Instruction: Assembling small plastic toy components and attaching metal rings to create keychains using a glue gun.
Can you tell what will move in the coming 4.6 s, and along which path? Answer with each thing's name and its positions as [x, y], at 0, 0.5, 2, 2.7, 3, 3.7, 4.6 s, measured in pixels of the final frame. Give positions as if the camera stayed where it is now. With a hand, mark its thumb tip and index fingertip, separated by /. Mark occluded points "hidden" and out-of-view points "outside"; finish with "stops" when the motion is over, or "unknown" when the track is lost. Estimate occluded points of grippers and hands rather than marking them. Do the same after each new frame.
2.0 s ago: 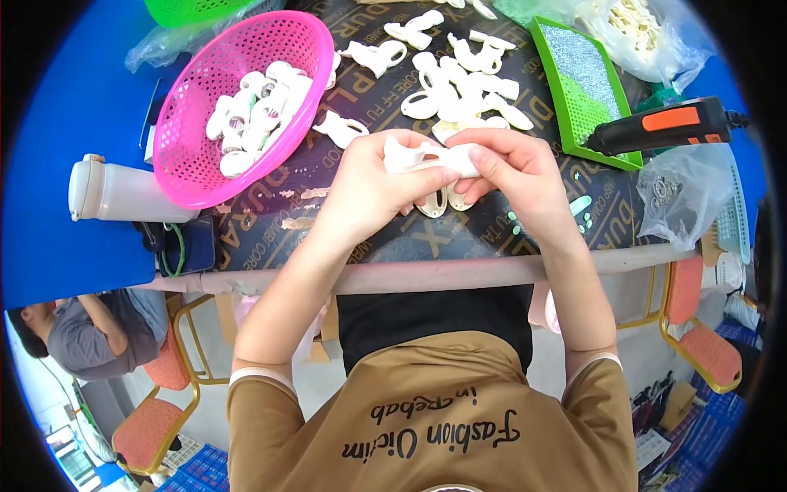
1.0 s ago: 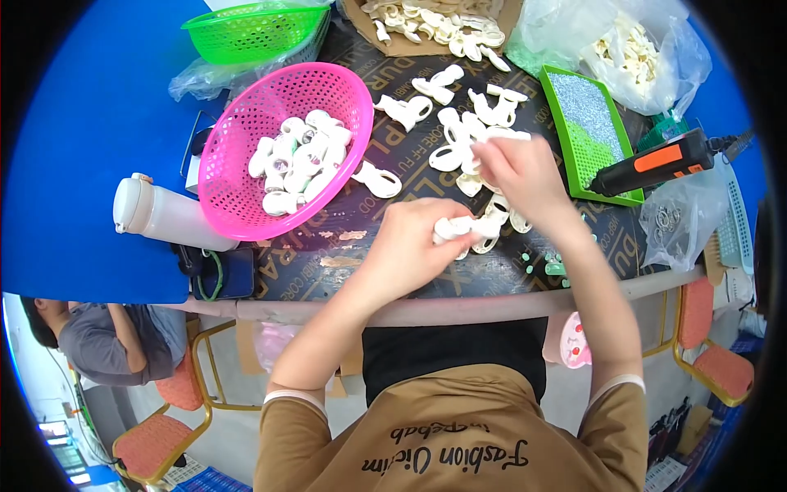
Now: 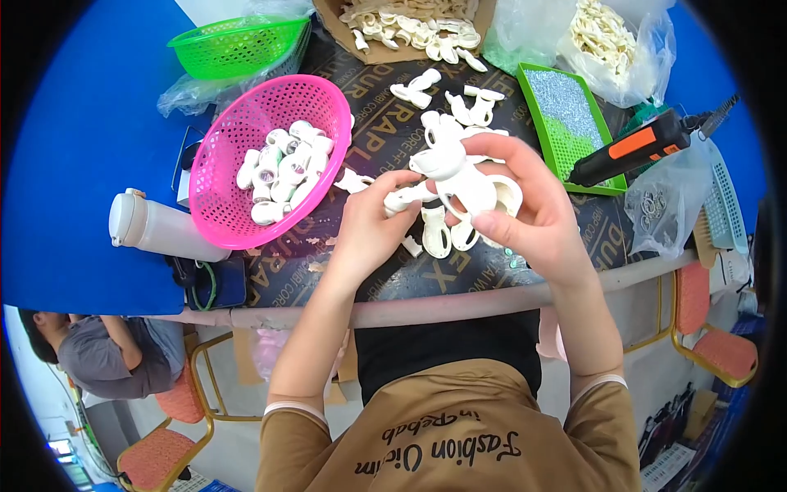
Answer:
white plastic toy shell: [457, 178] [462, 193] [432, 238] [474, 226] [473, 234] hidden hidden
white plastic toy shell: [411, 95] [411, 95] [411, 95] [411, 95] [411, 95] [408, 88] [432, 241]
white plastic toy shell: [424, 80] [424, 80] [424, 80] [424, 80] [424, 80] [432, 74] [520, 194]
left hand: [418, 204]/[417, 186] [427, 220]/[417, 183] [422, 211]/[426, 217] [463, 257]/[458, 235] [442, 258]/[452, 252] [427, 228]/[413, 197] [410, 241]/[395, 231]
right hand: [474, 219]/[460, 146] [489, 221]/[460, 177] [456, 252]/[447, 244] [509, 197]/[483, 189] [516, 204]/[490, 200] [412, 100]/[414, 85] [543, 186]/[492, 163]

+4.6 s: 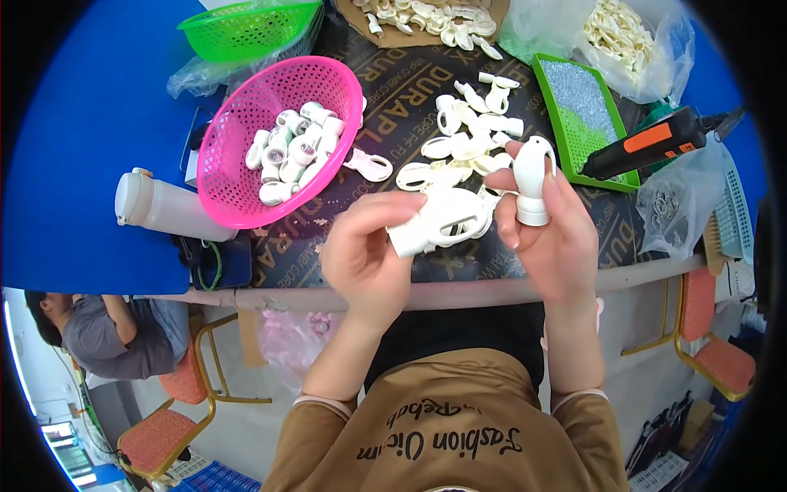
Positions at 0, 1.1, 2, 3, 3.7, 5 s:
white plastic toy shell: [369, 164] [369, 164] [422, 184] [433, 222] [420, 222] [463, 223]
white plastic toy shell: hidden hidden [512, 185] [501, 223] [511, 203] [506, 217]
left hand: [418, 222]/[404, 210] [447, 232]/[438, 181] [387, 174]/[418, 145] [474, 227]/[471, 232] [432, 220]/[448, 188] [466, 255]/[483, 230]
right hand: [556, 174]/[505, 147] [388, 120]/[369, 105] [535, 180]/[501, 167] [509, 229]/[502, 198] [533, 201]/[513, 166] [473, 222]/[476, 204]

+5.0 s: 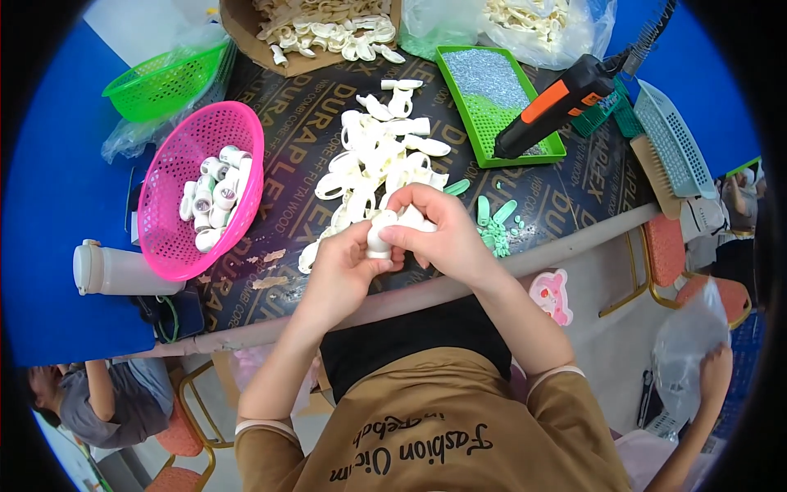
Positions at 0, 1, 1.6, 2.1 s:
left hand: [389, 264]/[400, 237] [319, 203]/[305, 173] [331, 231]/[324, 174] [314, 220]/[318, 208]
right hand: [384, 232]/[385, 214] [402, 142]/[402, 121] [429, 221]/[418, 197] [441, 204]/[434, 198]

